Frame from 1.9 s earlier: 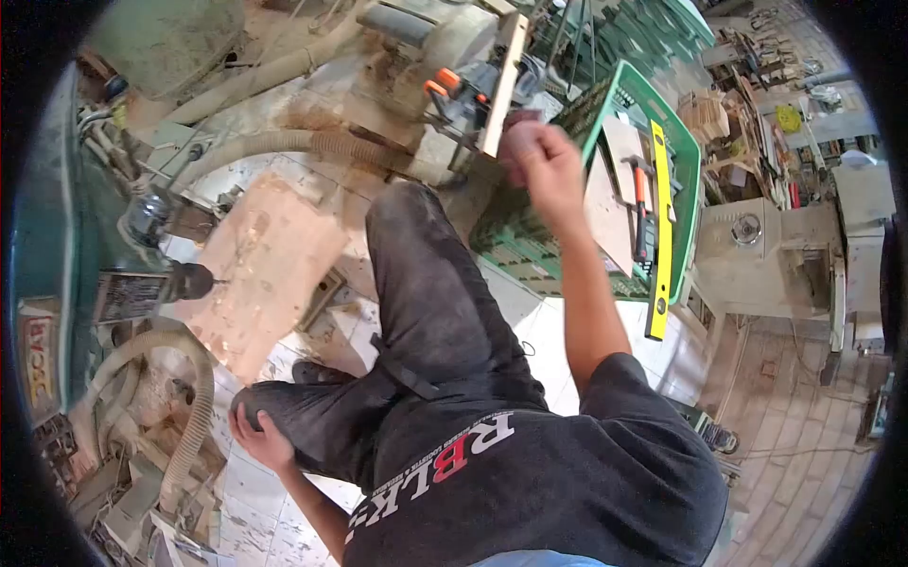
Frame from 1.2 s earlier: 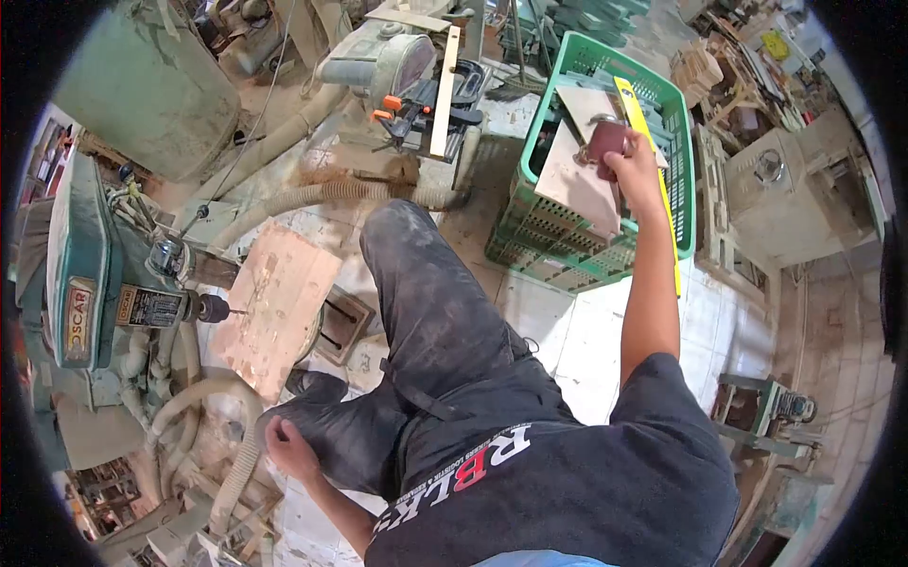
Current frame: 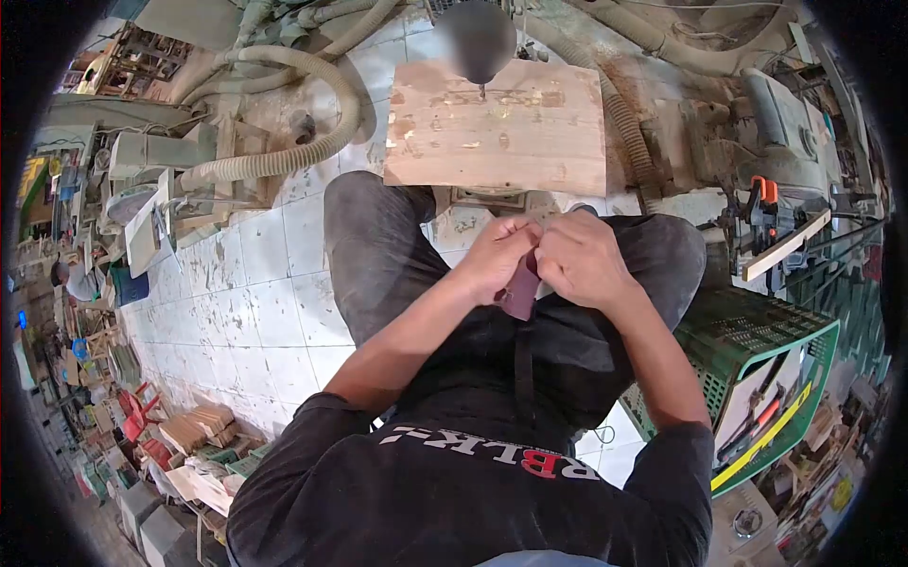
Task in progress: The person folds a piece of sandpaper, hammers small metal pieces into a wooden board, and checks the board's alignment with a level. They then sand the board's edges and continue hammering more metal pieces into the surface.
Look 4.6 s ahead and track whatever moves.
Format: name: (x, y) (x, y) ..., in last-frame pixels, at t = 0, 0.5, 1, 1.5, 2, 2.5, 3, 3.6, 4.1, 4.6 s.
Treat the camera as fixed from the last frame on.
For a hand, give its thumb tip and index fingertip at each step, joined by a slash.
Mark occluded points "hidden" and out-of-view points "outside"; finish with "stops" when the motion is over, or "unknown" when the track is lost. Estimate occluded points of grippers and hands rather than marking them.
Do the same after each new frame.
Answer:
claw hammer with orange and black handle: (760, 420) (760, 420) (760, 420) (760, 420) (765, 421) (769, 423) (802, 249) (631, 55) (636, 79) (648, 84)
maroon sandpaper piece: (521, 286) (524, 259) (476, 218) (505, 271) (465, 296) (431, 304) (358, 162) (387, 114) (391, 85) (392, 86)
worn rectangular wooden board: (495, 128) (495, 128) (495, 128) (495, 128) (495, 128) (495, 128) (495, 128) (471, 131) (466, 118) (463, 117)
left hand: (540, 229)/(537, 247) (532, 198)/(527, 221) (467, 177)/(475, 203) (508, 241)/(517, 251) (481, 253)/(476, 268) (452, 251)/(449, 261) (366, 116)/(377, 120) (403, 75)/(416, 86) stops
right hand: (542, 254)/(556, 251) (534, 259)/(543, 248) (563, 311)/(577, 290) (522, 275)/(525, 264) (773, 418)/(775, 415) (754, 433)/(762, 430) (789, 285)/(794, 266) (637, 70)/(641, 60) (636, 77)/(647, 73) (652, 89)/(659, 83)

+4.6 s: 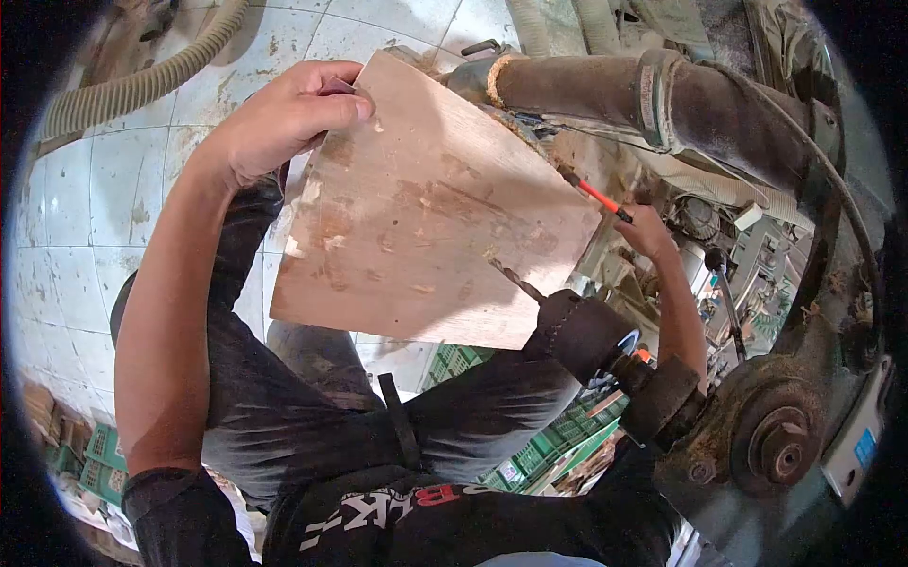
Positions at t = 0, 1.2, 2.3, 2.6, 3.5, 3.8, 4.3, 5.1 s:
claw hammer with orange and black handle: (613, 208) (609, 338) (302, 76) (330, 86) (323, 39) (53, 297) (561, 524) (561, 566)
maroon sandpaper piece: (338, 89) hidden hidden hidden hidden hidden (358, 525) (460, 520)
worn rectangular wooden board: (428, 220) (430, 221) (438, 214) (432, 233) (436, 234) (450, 228) stops
left hand: (374, 110)/(388, 104) (362, 84)/(358, 84) (309, 90)/(338, 90) (322, 111)/(345, 119) (303, 63)/(298, 98) (132, 258)/(175, 242) (404, 495)/(419, 475) (500, 503)/(507, 489)
right hand: (617, 227)/(626, 223) (582, 381)/(587, 362) (386, 325)/(427, 264) (380, 327)/(424, 269) (428, 325)/(441, 299) (312, 423)/(317, 369) (533, 507)/(549, 492) (494, 517)/(493, 492)

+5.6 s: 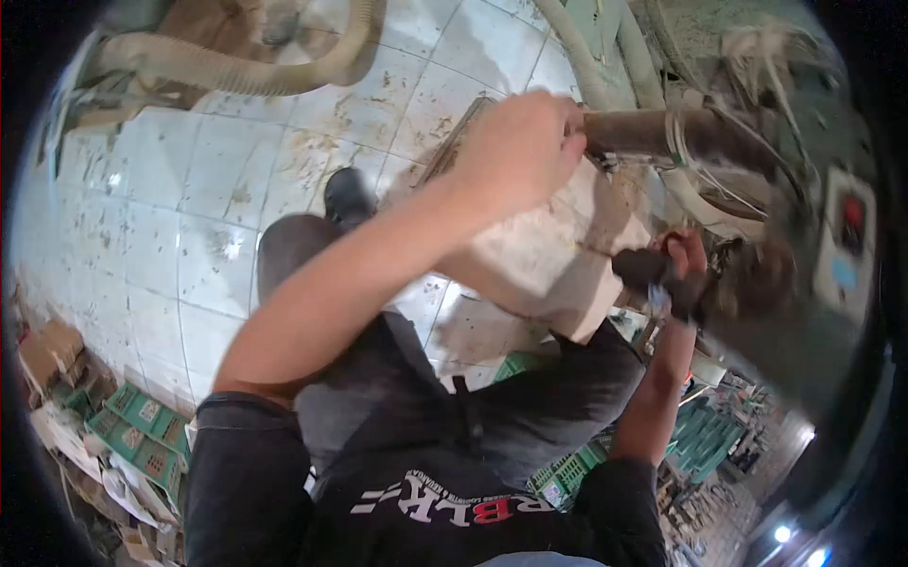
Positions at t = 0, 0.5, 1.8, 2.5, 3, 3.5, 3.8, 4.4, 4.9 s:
folded maroon sandpaper strip: hidden hidden (605, 197) (613, 190) (601, 169) (599, 171) (594, 172) stops
worn rectangular wooden board: (546, 241) (524, 238) (534, 223) (535, 209) (531, 198) stops
small bent nail: hidden hidden (534, 112) (537, 107) hidden hidden hidden (572, 137) (570, 136)
left hand: (578, 139)/(563, 125) (546, 120)/(544, 130) (516, 126)/(547, 129) (516, 122)/(547, 128) (587, 144)/(574, 145) (585, 151)/(570, 146) (579, 150)/(568, 148) (574, 146)/(563, 144) (569, 143)/(561, 140)
right hand: (673, 243)/(670, 232) (632, 220)/(630, 210) (617, 190)/(617, 180) (611, 188)/(613, 178) stops

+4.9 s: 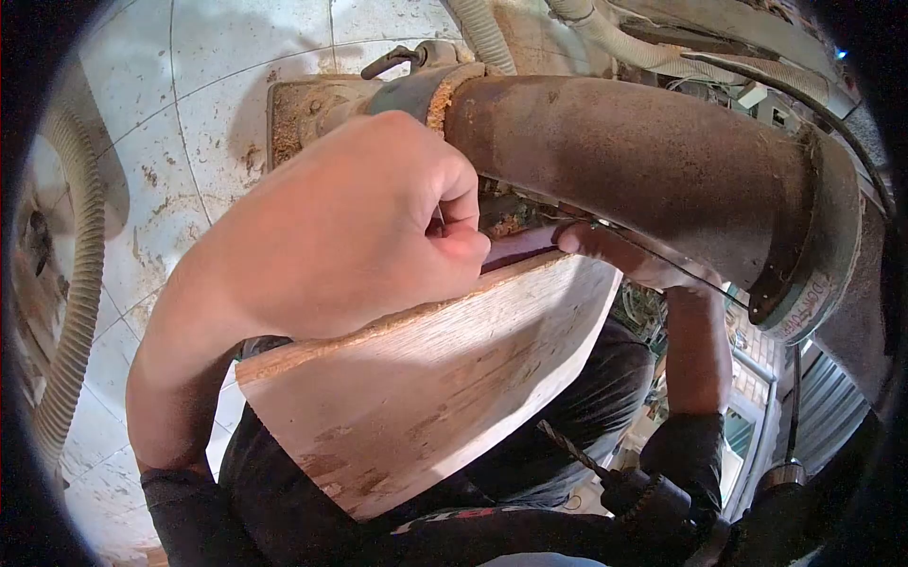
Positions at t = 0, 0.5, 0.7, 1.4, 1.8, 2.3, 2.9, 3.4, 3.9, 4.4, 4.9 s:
worn rectangular wooden board: (433, 376) (433, 376) (433, 376) (433, 376) (433, 376) (433, 376) (433, 376) (422, 382) (420, 380) (421, 373) (429, 281)
small bent nail: (440, 217) (428, 214) (423, 213) (446, 203) (463, 221) (482, 223) (456, 233) (433, 242) (435, 260) (409, 240) (489, 456)
left hand: (448, 248)/(424, 245) (450, 246)/(424, 247) (443, 254)/(416, 254) (466, 237)/(430, 241) (463, 254)/(428, 248) (470, 250)/(431, 248) (473, 254)/(441, 249) (466, 278)/(464, 263) (473, 304)/(465, 275) (464, 320)/(478, 280) (248, 199)/(270, 178)
right hand: (560, 238)/(566, 197) (558, 242)/(564, 206) (550, 241)/(554, 212) (556, 247)/(547, 217) (558, 250)/(543, 217) (561, 247)/(545, 217) (572, 271)/(558, 241) (554, 281)/(540, 251) (540, 301)/(528, 254) (532, 297)/(518, 250) (634, 264)/(634, 238)

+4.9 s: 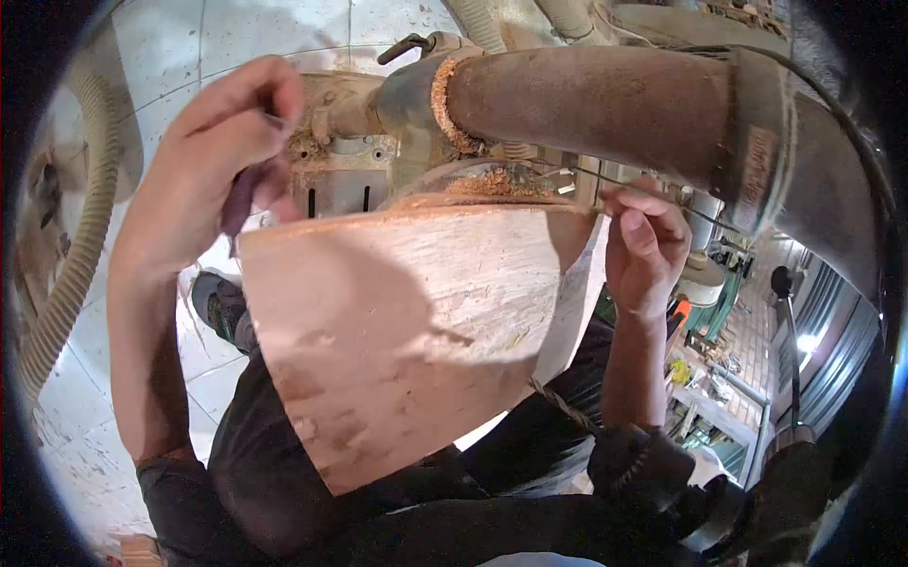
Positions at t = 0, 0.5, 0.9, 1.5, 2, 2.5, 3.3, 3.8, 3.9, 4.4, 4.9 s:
claw hammer with orange and black handle: hidden hidden (631, 432) (631, 432) (635, 432) (667, 450) (595, 373) (587, 372) (581, 369) (573, 365) (571, 362)
maroon sandpaper piece: (241, 198) (469, 379) (560, 435) (614, 465) hidden hidden hidden hidden hidden hidden hidden
small bent nail: (480, 404) (514, 522) (527, 565) hidden hidden hidden hidden hidden hidden hidden hidden
left hand: (287, 110)/(302, 112) outside outside (539, 495)/(541, 492) (468, 430)/(479, 409) (470, 374)/(452, 319) (495, 368)/(482, 321) (477, 387)/(440, 363) (473, 394)/(415, 377) unknown
right hand: (620, 221)/(618, 199) (574, 484)/(568, 466) (508, 563)/(511, 556) (612, 470)/(617, 458) (631, 425)/(642, 422) (655, 446)/(660, 440) (579, 382)/(610, 346) (571, 377)/(606, 343) (567, 370)/(594, 341) (568, 368)/(579, 333) (567, 367)/(579, 329)

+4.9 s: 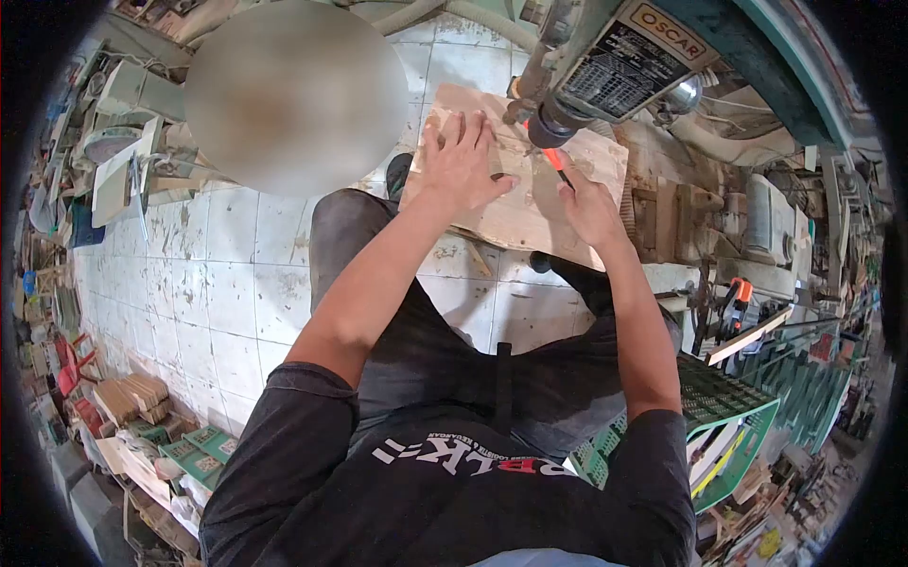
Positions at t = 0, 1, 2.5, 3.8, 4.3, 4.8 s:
claw hammer with orange and black handle: (559, 167) (598, 196) (643, 260) (697, 510) (705, 509) hidden
yellow spirit level: (718, 466) (718, 466) (718, 466) (718, 466) (747, 523) (770, 522)
left hand: (508, 176)/(482, 119) (514, 186)/(496, 119) (570, 235)/(554, 173) (592, 282)/(584, 279) (591, 289)/(585, 291) (596, 306)/(585, 306)
right hand: (566, 189)/(561, 149) (594, 221)/(605, 181) (628, 273)/(642, 249) (684, 513)/(692, 511) (693, 481)/(702, 475) (701, 485)/(704, 489)

